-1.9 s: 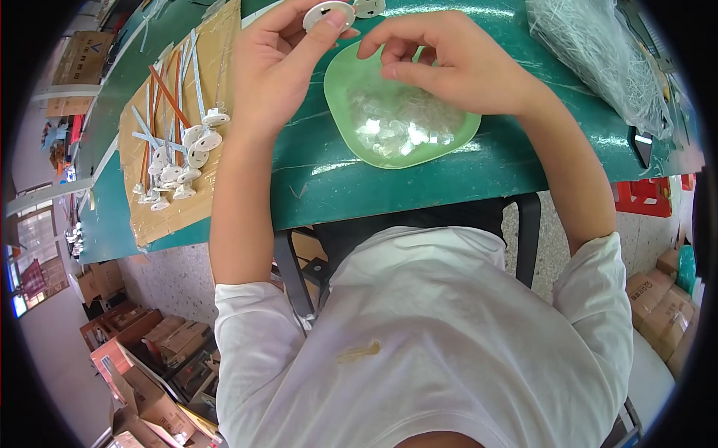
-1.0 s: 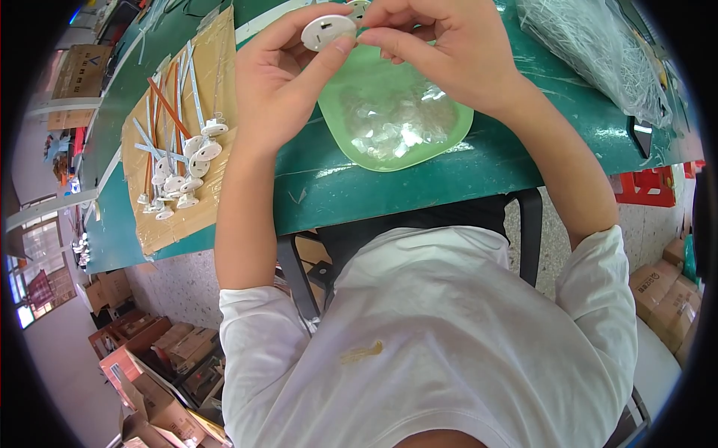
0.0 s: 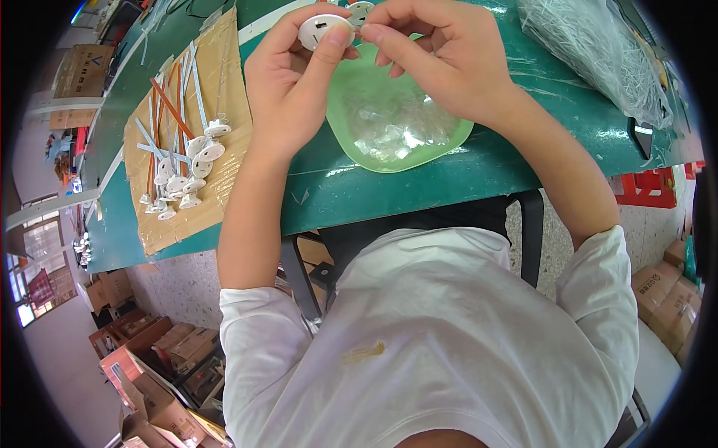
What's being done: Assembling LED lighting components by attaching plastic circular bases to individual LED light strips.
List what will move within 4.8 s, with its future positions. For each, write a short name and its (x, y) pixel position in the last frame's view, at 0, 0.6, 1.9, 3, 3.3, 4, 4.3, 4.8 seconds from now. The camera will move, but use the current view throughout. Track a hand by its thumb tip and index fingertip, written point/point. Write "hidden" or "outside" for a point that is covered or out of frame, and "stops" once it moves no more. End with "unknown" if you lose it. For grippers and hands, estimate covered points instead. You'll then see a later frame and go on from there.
LED strip with round white base: (325, 31) (353, 14) (214, 62) (212, 133) stops
orange-backed LED strip with round white base: (327, 24) (327, 24) (327, 24) (327, 24) (327, 24) (317, 7) outside (358, 17)
left hand: (335, 32)/(340, 15) (347, 30)/outside (231, 68)/(229, 48) (217, 97)/(212, 79) (308, 25)/(315, 2) (328, 29)/(335, 16) (336, 24)/(350, 2) (364, 50)/(377, 14)
right hand: (379, 34)/(373, 29) (392, 24)/(391, 11) (384, 56)/(371, 45) (395, 56)/(409, 61) (387, 73)/(399, 74) (385, 61)/(401, 63) (380, 43)/(369, 12) (380, 50)/(381, 16)

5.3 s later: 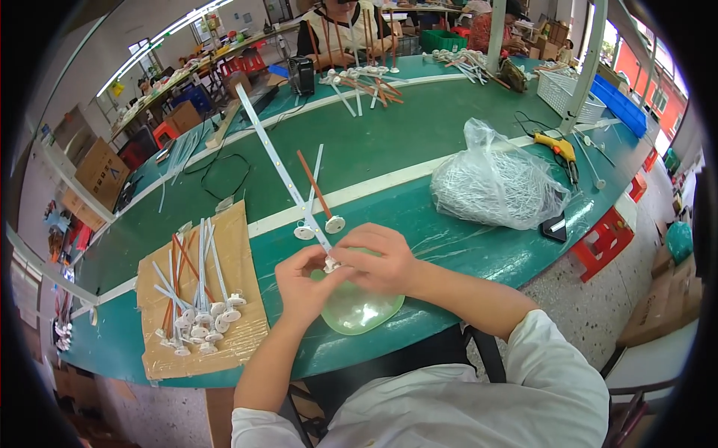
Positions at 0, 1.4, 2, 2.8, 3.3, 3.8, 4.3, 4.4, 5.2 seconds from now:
orange-backed LED strip with round white base: (331, 261) (342, 239) (305, 233) (310, 251) (308, 250) (315, 250) (310, 254) (306, 256) (303, 253)
left hand: (349, 272)/(338, 247) (316, 252)/(325, 225) (303, 237)/(307, 225) (332, 245)/(332, 227) (329, 251)/(322, 229) (331, 254)/(321, 230) (332, 257)/(317, 233) stops
right hand: (346, 267)/(339, 252) (341, 254)/(336, 243) (354, 314)/(341, 294) (354, 285)/(351, 282) (341, 252)/(336, 249) (346, 255)/(344, 244) stops

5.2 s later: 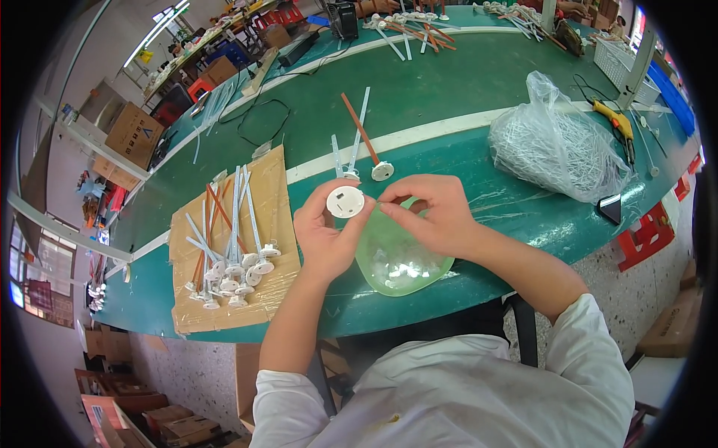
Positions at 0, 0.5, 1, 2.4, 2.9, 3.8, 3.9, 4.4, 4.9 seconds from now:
orange-backed LED strip with round white base: (344, 202) (358, 184) (378, 195) (370, 179) (190, 235) hidden hidden hidden hidden
white LED strip with round base: (350, 175) (350, 175) (350, 175) (350, 175) (350, 175) (350, 175) (349, 178) (358, 187) (380, 202)
left hand: (371, 206)/(356, 182) (357, 200)/(351, 154) (381, 216)/(379, 182) (368, 192)/(362, 170) (195, 236)/(192, 230) (350, 187)/(350, 159) (353, 188)/(353, 165) (356, 197)/(356, 180) (380, 206)/(382, 184)
right hand: (391, 209)/(389, 198) (401, 193)/(400, 187) (396, 206)/(394, 200) (389, 194)/(385, 186) (393, 187)/(391, 180) (400, 189)/(399, 184) (399, 191)/(398, 186) (399, 197)/(397, 190) (389, 206)/(387, 187)

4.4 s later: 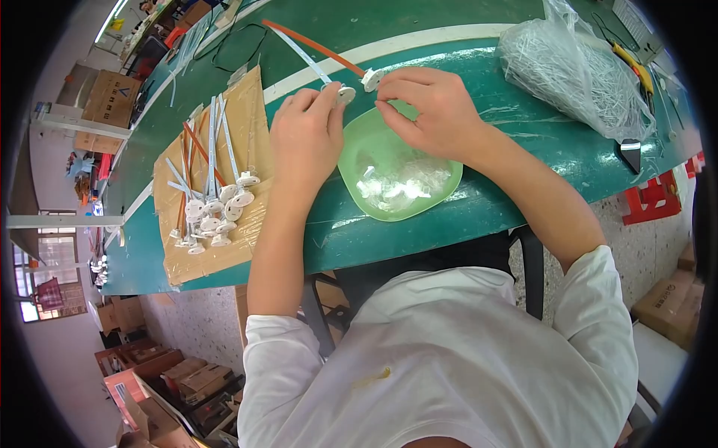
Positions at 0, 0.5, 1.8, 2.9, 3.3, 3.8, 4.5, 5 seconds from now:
white LED strip with round base: (342, 94) (366, 106) (335, 97) (341, 105) (344, 102) (346, 101) (363, 101) (360, 105)
left hand: (342, 108)/(341, 89) (369, 115)/(369, 87) (345, 90)/(341, 63) (350, 95)/(349, 69) (350, 95)/(350, 70) (351, 96)/(345, 66) (366, 109)/(354, 59) (361, 111)/(346, 62)
right hand: (393, 104)/(389, 97) (380, 112)/(375, 89) (404, 175)/(403, 163) (394, 137)/(395, 133) (385, 112)/(384, 111) (381, 108)/(373, 97) (379, 97)/(373, 90) (380, 102)/(370, 92)

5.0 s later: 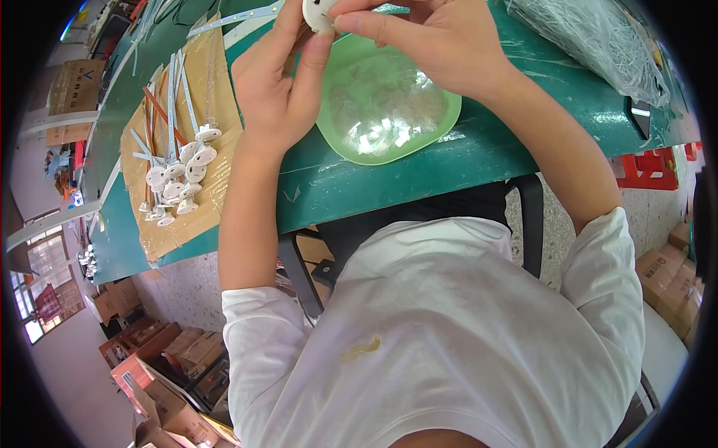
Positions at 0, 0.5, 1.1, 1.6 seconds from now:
white LED strip with round base: (320, 13) (333, 17) (332, 9) (155, 88)
left hand: (328, 35)/outside (339, 43)/outside (330, 29)/outside (168, 97)/(160, 72)
right hand: (352, 20)/(338, 11) (361, 19)/(365, 11) (359, 21)/(348, 12) (400, 32)/(383, 35)

